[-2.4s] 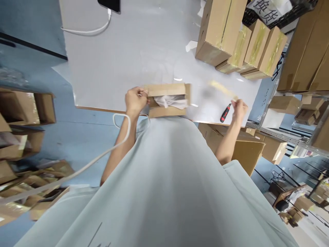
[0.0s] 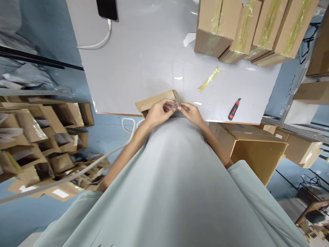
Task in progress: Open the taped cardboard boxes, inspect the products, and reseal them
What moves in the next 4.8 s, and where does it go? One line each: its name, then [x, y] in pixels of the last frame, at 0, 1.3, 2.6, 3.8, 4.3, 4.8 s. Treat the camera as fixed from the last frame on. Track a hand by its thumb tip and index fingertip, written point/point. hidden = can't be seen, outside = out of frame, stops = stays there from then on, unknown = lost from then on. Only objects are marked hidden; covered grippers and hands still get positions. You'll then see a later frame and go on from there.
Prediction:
small cardboard box: [158, 104] [182, 91] [174, 93] [172, 100] stops
wide yellow tape piece: hidden [191, 91] [178, 92] hidden hidden hidden
left hand: [175, 108]/[174, 105] [176, 93]/[174, 93] [163, 94]/[164, 97] [161, 103]/[154, 90] [155, 93]/[157, 94] unknown
right hand: [174, 106]/[176, 106] [175, 95]/[172, 84] [188, 91]/[194, 93] [187, 100]/[190, 97] [188, 94]/[192, 94] [184, 96]/[191, 96]

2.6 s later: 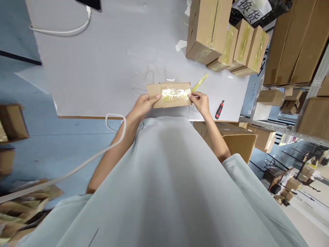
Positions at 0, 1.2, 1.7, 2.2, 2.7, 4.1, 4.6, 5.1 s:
small cardboard box: [171, 95] [166, 102] [168, 101] [167, 100] [169, 104] [169, 109] [165, 104] [162, 99]
narrow yellow tape strip: hidden [164, 98] [168, 93] [166, 94] hidden [166, 108] [196, 104] [246, 86]
left hand: [162, 95]/[160, 98] [155, 104]/[147, 91] [151, 94]/[150, 95] unknown
right hand: [186, 93]/[188, 95] [181, 102]/[183, 99] [183, 96]/[184, 97] [181, 97]/[185, 98] [149, 101]/[149, 97] [164, 99]/[166, 104] [207, 102]/[208, 106] [239, 94]/[237, 94]

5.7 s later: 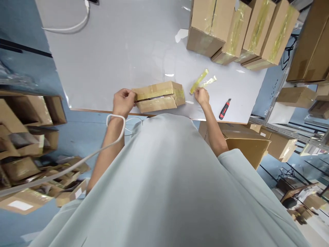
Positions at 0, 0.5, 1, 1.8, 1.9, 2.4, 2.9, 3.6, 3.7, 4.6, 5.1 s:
small cardboard box: [158, 97] [152, 102] [150, 100] [157, 100] [157, 100] [160, 101] [159, 100] [160, 102] [159, 102] [154, 102] [157, 102]
narrow yellow tape strip: [209, 82] [192, 88] stops
wide yellow tape piece: [158, 104] [155, 103] [150, 100] [165, 100] [165, 99] [166, 101] [166, 101] [167, 103] [166, 103] [158, 104] [151, 103]
left hand: [133, 96]/[135, 95] [127, 96]/[124, 95] [130, 85]/[135, 87] [164, 111]/[163, 88] [165, 111]/[164, 87] [165, 112]/[165, 90] [165, 109]/[165, 88] [167, 111]/[167, 91] [167, 111]/[167, 90] [166, 102]/[163, 110] [156, 104]/[152, 111]
right hand: [197, 91]/[194, 91] [184, 104]/[180, 101] [160, 94]/[165, 95] [173, 95]/[173, 98] [168, 95]/[169, 97] [170, 98]/[171, 98] [172, 97]/[170, 99] [171, 101]/[169, 100] [171, 100]/[168, 101] [165, 98]/[167, 97] [170, 99]/[170, 103]

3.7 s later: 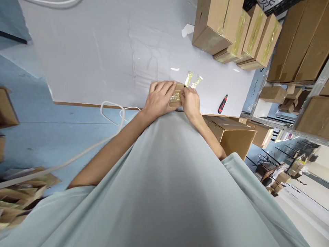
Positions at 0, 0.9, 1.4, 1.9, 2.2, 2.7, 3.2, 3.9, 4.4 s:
small cardboard box: [171, 95] [166, 95] [169, 95] [164, 95] [163, 95] [156, 95] [172, 97] [173, 98] [163, 82]
wide yellow tape piece: [176, 97] [165, 97] [159, 95] [155, 96] [146, 99] [124, 98] [97, 63] [189, 81] [189, 81]
left hand: [179, 104]/[179, 84] [177, 95]/[175, 102] [170, 97]/[167, 103] [168, 97]/[160, 104] [146, 96]/[140, 101] [109, 82]/[114, 97] [61, 38]/[79, 61] [137, 65]/[143, 79] [148, 82]/[143, 81]
right hand: [181, 94]/[178, 95] [177, 92]/[176, 91] [178, 93]/[178, 97] [168, 91]/[180, 100] [167, 91]/[183, 101] [164, 91]/[182, 103] [183, 99]/[186, 108] [187, 99]/[186, 105] [184, 88]/[185, 84]

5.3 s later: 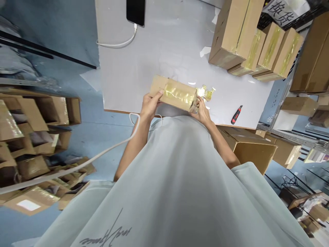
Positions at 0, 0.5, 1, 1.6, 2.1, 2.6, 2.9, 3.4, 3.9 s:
small cardboard box: [175, 95] [183, 101] [186, 104] [187, 108] [188, 109] [189, 109] [186, 109] [188, 108] [188, 106]
wide yellow tape piece: [179, 95] [186, 102] [191, 104] [194, 110] [197, 114] [197, 114] [195, 109] [196, 109] [197, 106]
left hand: [163, 90]/[162, 92] [171, 99]/[170, 98] [177, 103]/[178, 103] [181, 109]/[181, 107] [186, 116]/[185, 114] [185, 114]/[185, 113] [181, 108]/[181, 107] [183, 111]/[182, 107] [184, 109]/[183, 104]
right hand: [188, 112]/[192, 103] [201, 106]/[198, 105] [178, 103]/[184, 105] [190, 111]/[189, 112] [190, 117]/[190, 117] [186, 116]/[187, 119] [182, 116]/[184, 115] [186, 113]/[185, 114] [189, 110]/[189, 110]

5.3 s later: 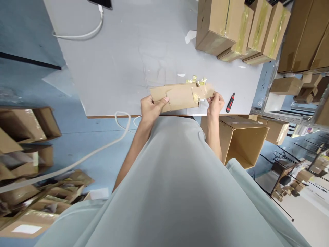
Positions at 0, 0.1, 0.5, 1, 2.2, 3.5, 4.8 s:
small cardboard box: [176, 97] [174, 97] [163, 95] [167, 95] [128, 111] outside hidden
wide yellow tape piece: [204, 93] [208, 92] [203, 85] [199, 90] stops
left hand: [168, 100]/[164, 97] [163, 98]/[158, 96] [156, 96]/[149, 97] [148, 97]/[142, 98] [113, 119]/[100, 106] unknown
right hand: [216, 91]/[214, 96] [226, 91]/[223, 96] [205, 92]/[202, 92] [190, 93]/[185, 86] [136, 119]/[143, 99] outside outside

